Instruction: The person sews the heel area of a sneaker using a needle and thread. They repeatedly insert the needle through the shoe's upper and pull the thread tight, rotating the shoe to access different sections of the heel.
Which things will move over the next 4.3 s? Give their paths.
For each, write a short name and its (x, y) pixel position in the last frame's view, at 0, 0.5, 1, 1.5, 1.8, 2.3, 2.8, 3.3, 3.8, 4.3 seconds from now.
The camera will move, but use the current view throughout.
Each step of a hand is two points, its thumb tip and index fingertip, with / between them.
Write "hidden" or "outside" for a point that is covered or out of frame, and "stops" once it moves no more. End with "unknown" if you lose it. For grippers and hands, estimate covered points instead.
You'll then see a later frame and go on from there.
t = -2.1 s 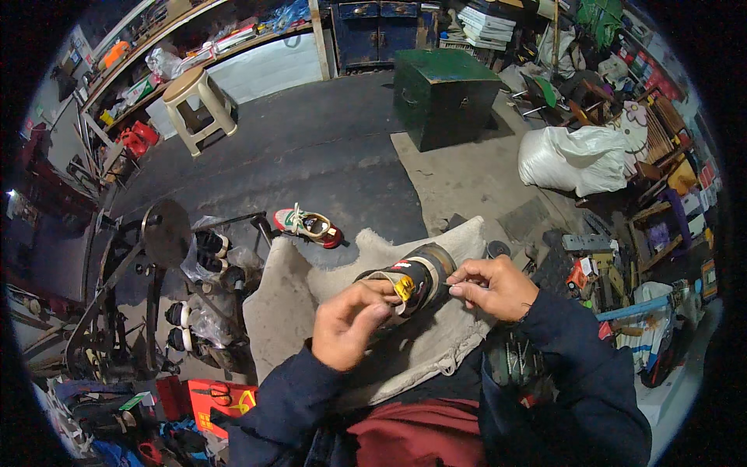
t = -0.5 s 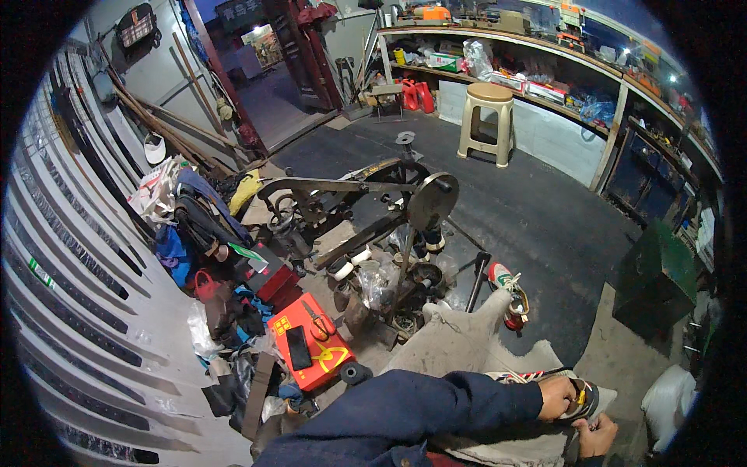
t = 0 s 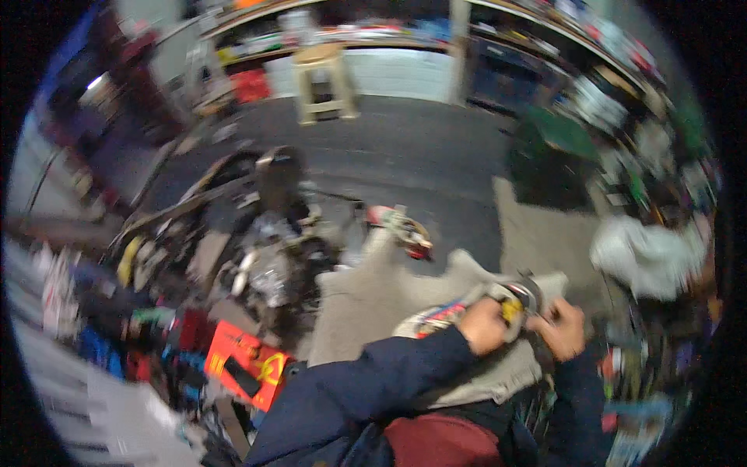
beige and black sneaker with yellow heel tab: (496, 307) (490, 299) (459, 294) (471, 298) (468, 296) (473, 300) (481, 303) stops
metal sewing awl: hidden (535, 319) (545, 332) (554, 344) (574, 341) (535, 318) (552, 313) (538, 304) (533, 304) (535, 312)
thin dark sewing thread: hidden (522, 309) (535, 307) (526, 302) (553, 298) (518, 305) (543, 313) (539, 275) (544, 267) (424, 284)
left hand: (503, 323)/(516, 310) (486, 320)/(496, 299) (450, 306)/(458, 287) (456, 312)/(472, 294) (451, 312)/(465, 295) (461, 313)/(469, 303) (468, 317)/(479, 304) (473, 318)/(482, 315) (439, 267)/(441, 294) (395, 249)/(397, 251)
right hand: (531, 324)/(553, 326) (523, 324)/(545, 332) (620, 332)/(614, 336) (555, 354)/(558, 342) (563, 339)/(569, 327) (530, 318)/(534, 319) (578, 302)/(569, 323) (504, 313)/(527, 286) stops

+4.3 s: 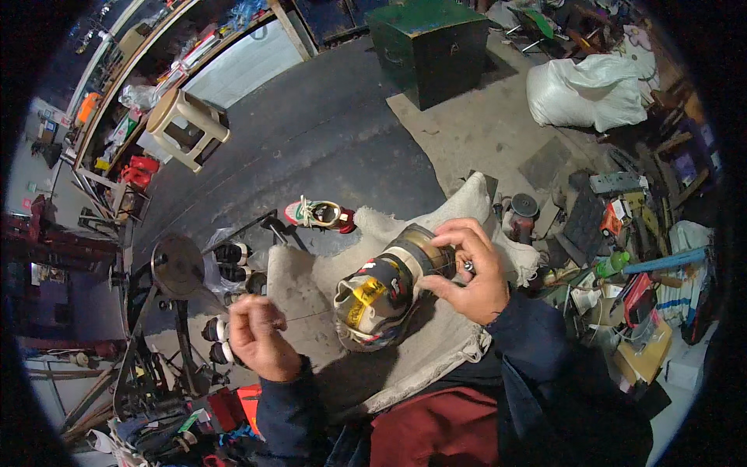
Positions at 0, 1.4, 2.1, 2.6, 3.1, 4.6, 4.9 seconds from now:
beige and black sneaker with yellow heel tab: (391, 286) (410, 266) (413, 261) (413, 262) (409, 270) (385, 289) (390, 287)
metal sewing awl: (467, 264) (480, 278) (451, 284) (466, 268) (479, 252) (454, 286) (461, 290)
thin dark sewing thread: (309, 315) (441, 290) (426, 284) (464, 282) hidden (416, 246) (427, 216)
left hand: (256, 307)/(262, 304) (424, 288)/(414, 268) (412, 270)/(409, 265) (408, 269)/(403, 262) (393, 277)/(393, 259) (237, 348)/(267, 351) (279, 330)/(296, 347)
right hand: (427, 280)/(437, 247) (469, 274)/(461, 282) (464, 304)/(455, 284) (512, 275)/(501, 257) (466, 257)/(462, 241) (414, 291)/(453, 292) (417, 293)/(459, 297)

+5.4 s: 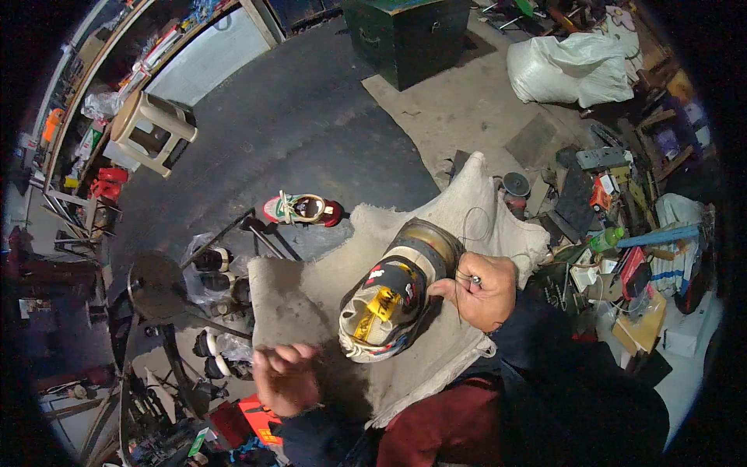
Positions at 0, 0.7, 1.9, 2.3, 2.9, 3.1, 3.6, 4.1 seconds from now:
beige and black sneaker with yellow heel tab: (396, 290) (400, 280) (425, 307) (424, 308) (422, 296) (422, 293) (407, 293) (421, 295)
metal sewing awl: (473, 279) (466, 282) (481, 301) (474, 304) (469, 286) (464, 284) (447, 279) (469, 276)
thin dark sewing thread: (476, 224) (528, 266) (528, 266) (528, 266) hidden hidden hidden hidden
left hand: (251, 356)/(276, 370) (420, 335)/(400, 298) (424, 307)/(418, 291) (425, 308)/(416, 293) (448, 313)/(433, 291) (449, 311)/(424, 285) (430, 300)/(415, 282) (451, 304)/(437, 287)
right hand: (427, 290)/(469, 287) (435, 290)/(460, 283) (498, 310)/(474, 283) (487, 313)/(459, 286) (511, 292)/(476, 281) (504, 288)/(465, 282) (474, 279)/(444, 275) (495, 279)/(469, 274)

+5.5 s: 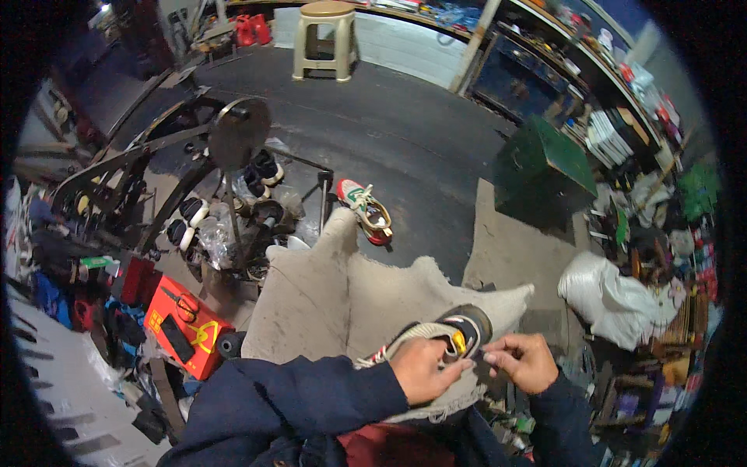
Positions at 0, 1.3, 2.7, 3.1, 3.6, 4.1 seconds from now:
beige and black sneaker with yellow heel tab: (449, 336) (434, 361) (449, 337) (448, 329) (431, 340) (429, 335)
left hand: (470, 368)/(448, 361) (425, 339)/(432, 347) (440, 346)/(443, 339) (435, 344)/(440, 344) (411, 344)/(423, 339) (411, 352)/(415, 348)
right hand: (490, 358)/(486, 354) (491, 350)/(489, 346) (468, 353)/(490, 346) (472, 346)/(501, 348) (535, 369)/(519, 340) (449, 349)/(476, 347)

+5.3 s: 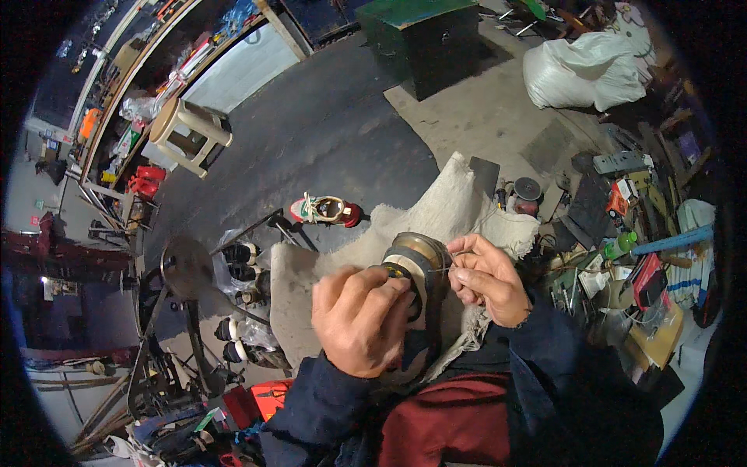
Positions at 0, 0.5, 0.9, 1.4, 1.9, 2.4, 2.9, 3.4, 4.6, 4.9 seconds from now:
beige and black sneaker with yellow heel tab: (414, 280) (424, 275) (424, 272) (420, 287) (420, 288) (423, 292) (419, 295) (421, 294) (417, 282) (401, 306)
metal sewing awl: (447, 270) (442, 285) (443, 272) (446, 293) (431, 271) (471, 238) (475, 274) (447, 263) (607, 200) (483, 259)
thin dark sewing thread: (437, 271) (501, 249) (484, 227) (490, 240) (489, 231) (460, 246) (454, 256) (435, 261) (490, 241) (456, 261)
left hand: (400, 304)/(399, 288) (416, 295)/(421, 277) (417, 282)/(422, 272) (411, 278)/(411, 267) (411, 276)/(409, 266) (412, 275)/(412, 265) (410, 273)/(409, 264) (412, 272)/(410, 263) (413, 272)/(410, 261) (346, 301)/(350, 288)
right hand: (459, 268)/(449, 251) (456, 281)/(439, 283) (452, 280)/(438, 268) (459, 304)/(453, 295) (455, 280)/(450, 276) (508, 250)/(488, 243) (473, 290)/(461, 283) (459, 275)/(459, 267) (621, 173)/(594, 150) (465, 265)/(460, 257)

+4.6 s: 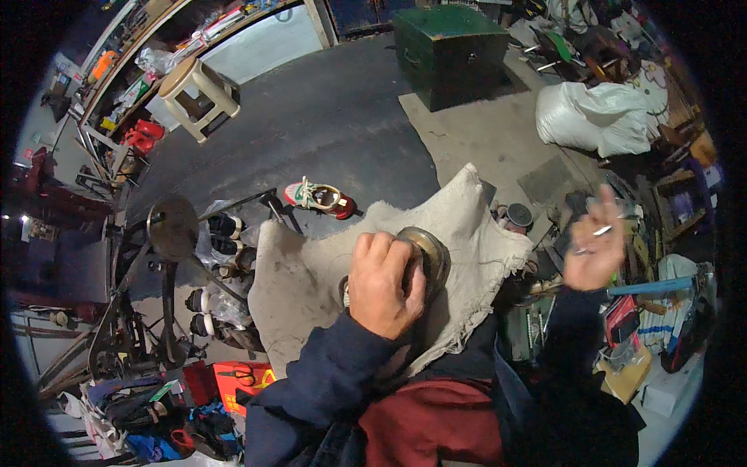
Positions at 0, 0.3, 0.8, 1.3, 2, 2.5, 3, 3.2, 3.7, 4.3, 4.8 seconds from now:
beige and black sneaker with yellow heel tab: (418, 274) (404, 293) (390, 301) (385, 303) (380, 293) (377, 298) (384, 299) (387, 295) (388, 292) (396, 280) (390, 273)
metal sewing awl: (599, 232) (477, 266) (478, 248) (444, 278) (446, 287) (439, 279) (491, 249) (501, 251) (430, 297) (433, 286) (431, 278)
thin dark sewing thread: (484, 252) (454, 263) (344, 325) (315, 326) (297, 303) (311, 329) (466, 259) (483, 261) stops
left hand: (412, 265)/(413, 254) (349, 281)/(356, 268) (336, 325)/(330, 329) (284, 323)/(271, 340) (288, 338)/(304, 358) (244, 337)/(264, 350) (349, 342)/(315, 311) (395, 306)/(386, 282) (381, 292)/(384, 284) (408, 297)/(406, 288) (412, 293)/(407, 276)
right hand: (615, 211)/(595, 186) (460, 269)/(455, 261) (447, 246)/(446, 251) (405, 292)/(434, 282) (402, 298)/(432, 292) (401, 290)/(430, 285) (466, 237)/(468, 234) (502, 252)/(499, 227) (441, 316)/(427, 283) (457, 302)/(436, 283) (458, 290)/(432, 278)

